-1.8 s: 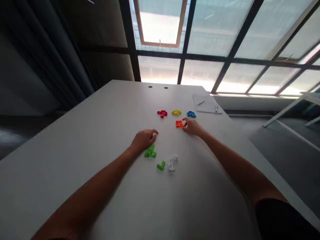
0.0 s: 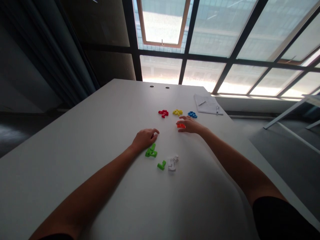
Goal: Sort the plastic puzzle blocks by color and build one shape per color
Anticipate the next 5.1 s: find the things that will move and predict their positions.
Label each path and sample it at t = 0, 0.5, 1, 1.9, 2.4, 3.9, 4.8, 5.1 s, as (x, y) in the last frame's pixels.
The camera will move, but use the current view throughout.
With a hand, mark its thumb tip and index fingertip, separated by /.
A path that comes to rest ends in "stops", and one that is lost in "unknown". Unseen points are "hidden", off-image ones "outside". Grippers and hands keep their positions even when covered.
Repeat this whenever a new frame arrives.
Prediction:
white puzzle block: (176, 159) (176, 159) (176, 159) (176, 159) (179, 151) (199, 125) hidden hidden
white puzzle block cluster: (171, 165) (171, 165) (171, 165) (171, 165) (171, 165) (173, 164) (197, 131) (196, 130)
right hand: (179, 131)/(176, 125) (179, 132)/(177, 126) (184, 132)/(183, 122) (185, 133)/(183, 128) (180, 154)/(178, 153) (171, 175)/(167, 163) (195, 132)/(192, 129) (196, 131)/(192, 126)

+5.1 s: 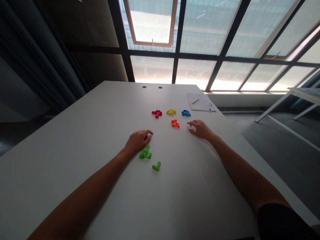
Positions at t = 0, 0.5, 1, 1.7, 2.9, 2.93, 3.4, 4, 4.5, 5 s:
green puzzle block: (157, 167) (157, 167) (157, 167) (157, 167) (157, 167) (157, 167) (157, 167) (156, 167) (164, 137) (158, 125)
left hand: (150, 136)/(152, 135) (150, 136)/(152, 135) (150, 136)/(152, 135) (150, 136)/(152, 135) (150, 136)/(152, 135) (150, 136)/(152, 135) (150, 136)/(152, 135) (150, 136)/(152, 135) (143, 134)/(145, 132) (144, 134)/(146, 132)
right hand: (190, 130)/(186, 124) (190, 128)/(186, 128) (191, 127)/(187, 122) (192, 127)/(190, 117) (190, 127)/(187, 123) (190, 127)/(187, 123) (190, 127)/(188, 122) (162, 167)/(157, 169) (168, 145)/(163, 139) (157, 129)/(157, 127)

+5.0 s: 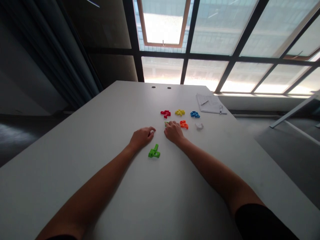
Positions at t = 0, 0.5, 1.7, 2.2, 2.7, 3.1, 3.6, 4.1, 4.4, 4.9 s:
green puzzle block: (156, 147) (156, 147) (163, 127) stops
green puzzle block: (157, 155) (157, 155) (157, 155) (157, 155) (156, 155) (168, 137) (169, 127) stops
green puzzle block: (151, 153) (151, 153) (151, 153) (151, 153) (151, 153) (151, 153) (151, 153) (151, 153) (150, 155) (165, 137)
right hand: (166, 128)/(165, 127) (160, 139)/(157, 140) (162, 132)/(161, 127) (163, 133)/(161, 127) (157, 157)/(156, 155) (169, 138)/(168, 137) (170, 131)/(170, 128) (169, 130)/(167, 125) (150, 159)/(148, 153) (166, 137)/(164, 136)

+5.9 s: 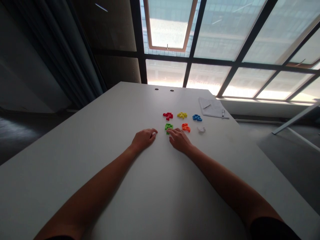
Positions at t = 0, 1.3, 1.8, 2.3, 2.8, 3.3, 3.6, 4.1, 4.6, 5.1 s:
left hand: (155, 134)/(157, 133) (166, 132)/(165, 133) (167, 133)/(168, 125) (167, 133)/(167, 126) (164, 136)/(163, 126) (166, 165)/(170, 163) (168, 175)/(172, 153) stops
right hand: (170, 137)/(166, 131) (171, 135)/(169, 128) (171, 135)/(169, 128) (171, 135)/(169, 128) (174, 142)/(172, 136) (186, 173)/(179, 168) (175, 177)/(173, 153) stops

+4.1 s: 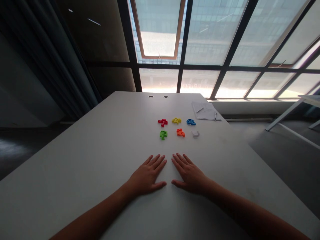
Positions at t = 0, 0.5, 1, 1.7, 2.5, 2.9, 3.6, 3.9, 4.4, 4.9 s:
left hand: (165, 185)/(168, 161) (164, 186)/(168, 162) (165, 184)/(168, 161) (165, 182)/(168, 161) (166, 182)/(168, 161) (165, 181)/(167, 161) (164, 185)/(167, 162) (164, 183)/(167, 166) (169, 141)/(170, 131) (172, 118)/(167, 118)

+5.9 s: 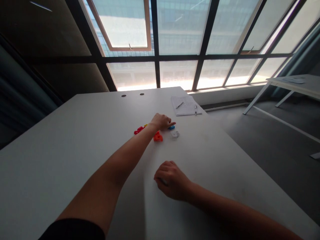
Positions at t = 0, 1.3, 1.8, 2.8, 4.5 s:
red puzzle block cluster: (139, 130) (136, 133) (135, 134) (133, 133) (86, 142)
yellow puzzle block cluster: (146, 125) (138, 127) (139, 128) (138, 129) (91, 138)
blue puzzle block cluster: (171, 127) (158, 129) (158, 131) (154, 131) hidden
orange puzzle block cluster: (158, 137) hidden (149, 145) hidden hidden
green puzzle block: hidden (132, 144) (131, 143) (130, 144) (78, 153)
left hand: (176, 124)/(169, 125) (168, 136)/(166, 126) (163, 135)/(162, 127) (159, 135)/(161, 129) (120, 146)/(123, 138)

